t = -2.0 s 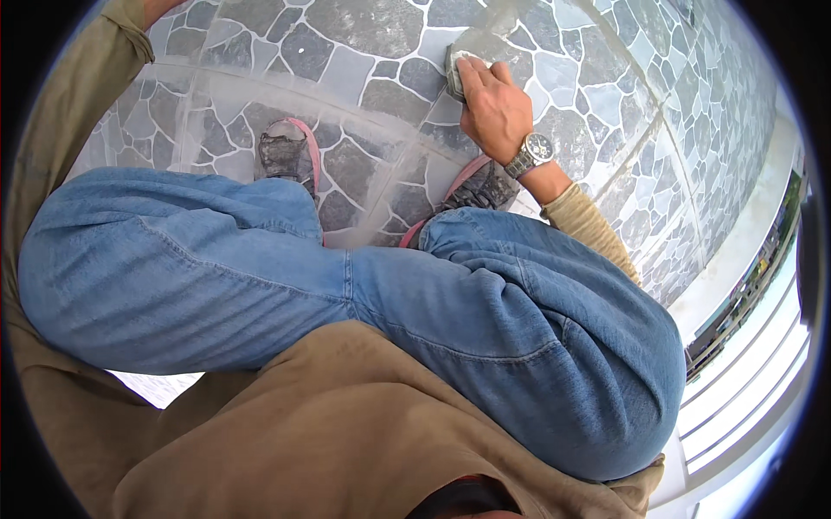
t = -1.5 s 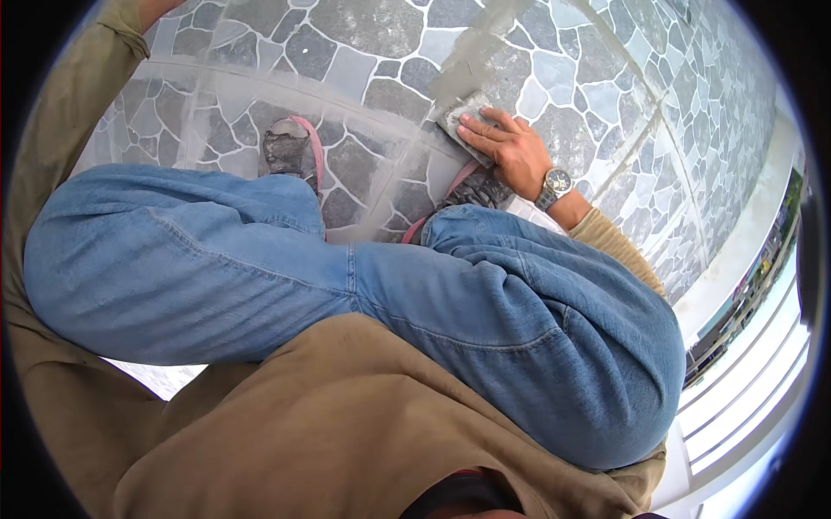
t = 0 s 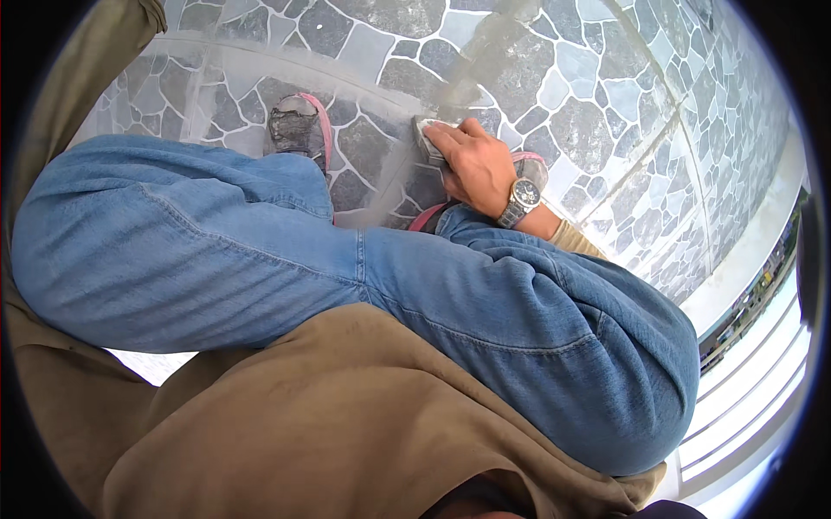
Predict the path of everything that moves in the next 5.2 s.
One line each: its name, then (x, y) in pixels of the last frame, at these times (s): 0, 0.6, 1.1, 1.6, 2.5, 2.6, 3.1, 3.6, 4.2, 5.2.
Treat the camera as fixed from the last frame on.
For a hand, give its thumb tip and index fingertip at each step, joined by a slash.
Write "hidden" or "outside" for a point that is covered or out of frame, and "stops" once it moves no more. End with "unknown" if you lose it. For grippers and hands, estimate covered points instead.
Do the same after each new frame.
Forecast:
dark rubber grout spreader: (430, 140) (452, 102) (474, 88) (576, 96) outside outside (628, 9) outside outside outside
right hand: (452, 162)/(431, 132) (483, 139)/(440, 109) (483, 123)/(467, 87) (578, 108)/(577, 83) outside outside (621, 25)/(626, 18) outside outside outside

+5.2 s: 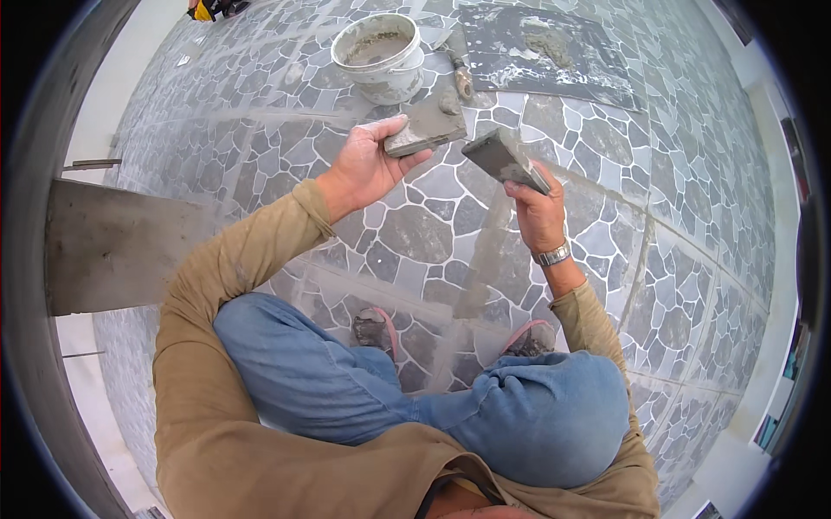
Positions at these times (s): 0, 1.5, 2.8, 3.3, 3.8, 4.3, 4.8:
dark rubber grout spreader: (505, 161) (560, 161) (496, 228) (492, 213) (471, 237) (496, 181) (529, 143)
grout-covered flat scraper: (427, 125) (424, 171) (379, 164) (411, 220) (403, 183) (340, 278) (384, 260)
left hand: (398, 120)/(421, 119) (405, 165)/(419, 149) (364, 159)/(372, 151) (407, 201)/(407, 204) (394, 167)/(399, 177) (323, 259)/(337, 265) (367, 247)/(375, 250)
right hand: (518, 179)/(520, 155) (574, 157)/(569, 157) (510, 243)/(503, 228) (510, 230)/(492, 204) (496, 241)/(465, 222) (517, 179)/(505, 168) (528, 132)/(529, 137)

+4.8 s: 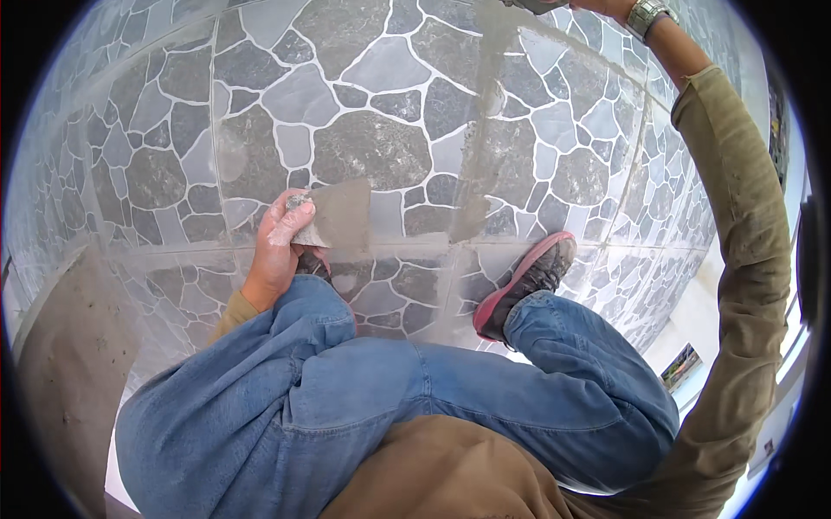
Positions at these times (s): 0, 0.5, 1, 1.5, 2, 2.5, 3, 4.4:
dark rubber grout spreader: (535, 5) (438, 31) (397, 6) outside outside (336, 42) (426, 8) (515, 14)
grout-covered flat scraper: (332, 214) (341, 241) (340, 234) (338, 234) (336, 233) (330, 230) (326, 224) (332, 228)
left hand: (300, 209)/(311, 203) (322, 231)/(330, 221) (321, 224)/(330, 213) (317, 222)/(328, 212) (314, 220)/(324, 211) (307, 219)/(318, 208) (304, 218)/(314, 204) (306, 221)/(319, 210)
right hand: outside (465, 47)/(446, 9) (411, 26)/outside (410, 3)/(422, 4) (476, 12)/outside (366, 51)/(337, 24) (452, 12)/outside (502, 6)/(522, 20)

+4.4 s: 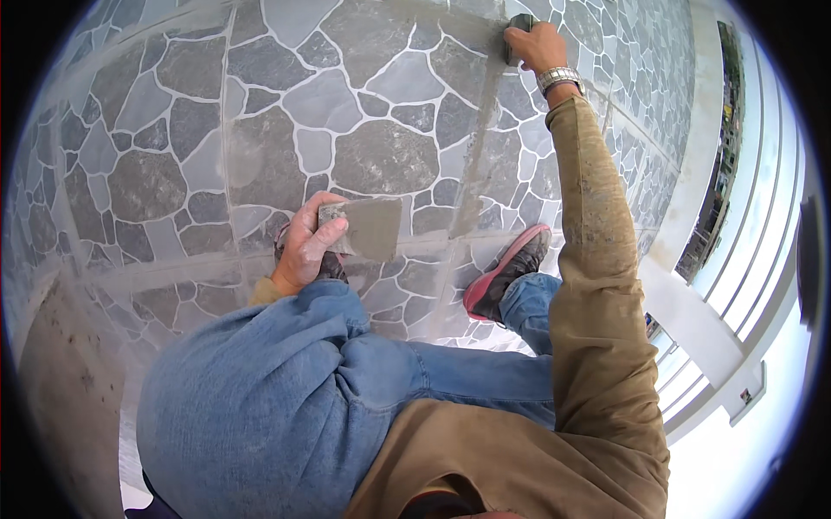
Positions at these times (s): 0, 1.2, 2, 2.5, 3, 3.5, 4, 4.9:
dark rubber grout spreader: (517, 36) (404, 31) (459, 64) (450, 44) (398, 88) (454, 3) (357, 30) outside
grout-covered flat scraper: (362, 227) (312, 98) (306, 77) (371, 106) (322, 85) (361, 149) (410, 202) (423, 218)
left hand: (339, 221)/(345, 211) (279, 110)/(300, 106) (271, 78)/(290, 68) (344, 106)/(340, 79) (327, 98)/(316, 58) (365, 176)/(359, 135) (405, 224)/(413, 191) (411, 235)/(424, 206)
right hand: (507, 29)/(520, 42) (415, 63)/(407, 23) (497, 63)/(479, 55) (486, 43)/(473, 41) (438, 75)/(417, 81) (470, 14)/outside (375, 48)/(362, 21) outside/(436, 1)

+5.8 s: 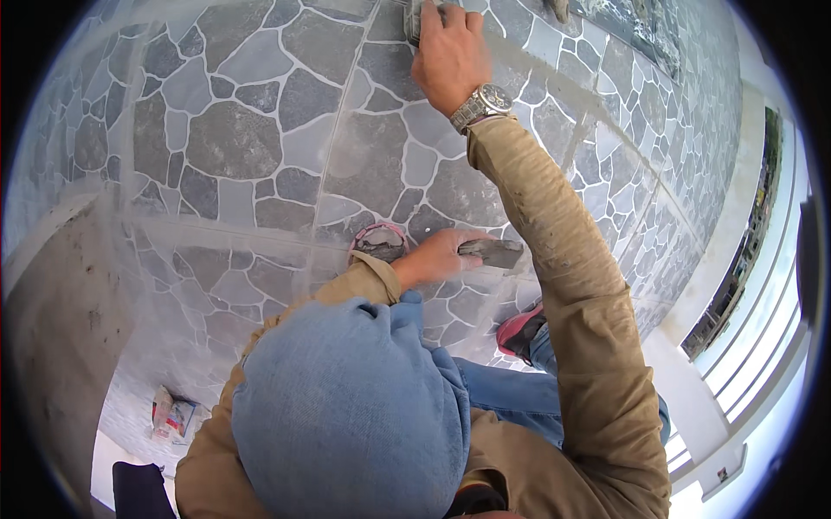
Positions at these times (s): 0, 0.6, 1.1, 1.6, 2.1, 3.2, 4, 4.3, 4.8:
dark rubber grout spreader: (415, 19) (475, 22) (378, 20) (341, 42) (438, 27) (388, 4) (497, 42) (582, 99) (563, 207)
grout-covered flat scraper: (492, 252) (492, 258) (490, 257) (486, 256) (490, 256) (491, 255) (484, 250) (483, 247) (509, 197)
left hand: (480, 264)/(493, 240) (476, 269)/(490, 247) (482, 269)/(495, 248) (476, 266)/(488, 245) (477, 268)/(492, 244) (476, 267)/(491, 245) (476, 263)/(486, 239) (475, 259)/(484, 236) (490, 193)/(507, 188)
right hand: (421, 47)/(427, 16) (459, 32)/(478, 38) (382, 41)/(383, 16) (368, 60)/(354, 29) (483, 40)/(429, 22) (420, 21)/outside (533, 57)/(484, 38) (610, 112)/(579, 89) (567, 231)/(564, 191)

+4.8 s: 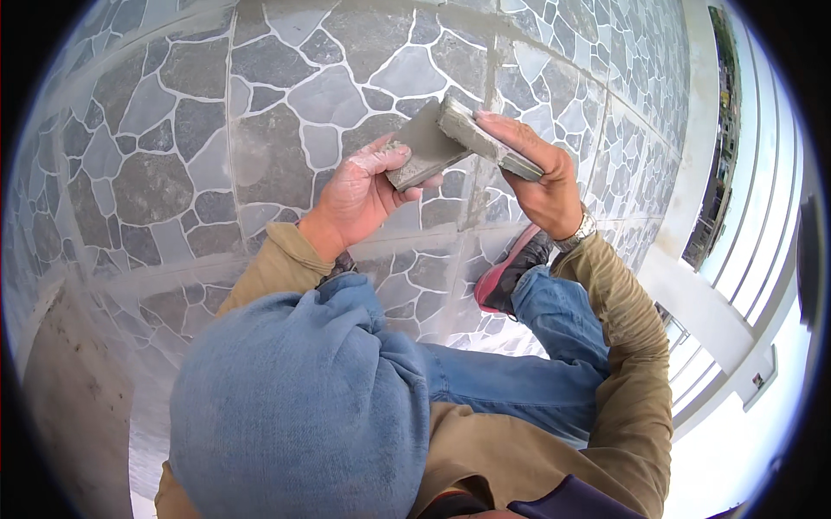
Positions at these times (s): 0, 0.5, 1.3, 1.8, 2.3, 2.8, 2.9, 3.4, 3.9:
dark rubber grout spreader: (488, 138) (645, 135) (608, 27) outside (662, 79) (683, 33) (679, 11) outside hidden
grout-covered flat scraper: (426, 145) (376, 135) outside (622, 3) (647, 32) outside outside outside outside
left hand: (400, 147)/(423, 136) (363, 142)/(367, 108) outside (622, 6)/outside (648, 16)/(644, 27) outside outside unknown
right hand: (504, 163)/(482, 119) (671, 148)/(661, 133) (624, 23)/(615, 24) (613, 0)/outside (666, 91)/(661, 85) (688, 43)/(688, 33) (679, 22)/(682, 12) outside unknown

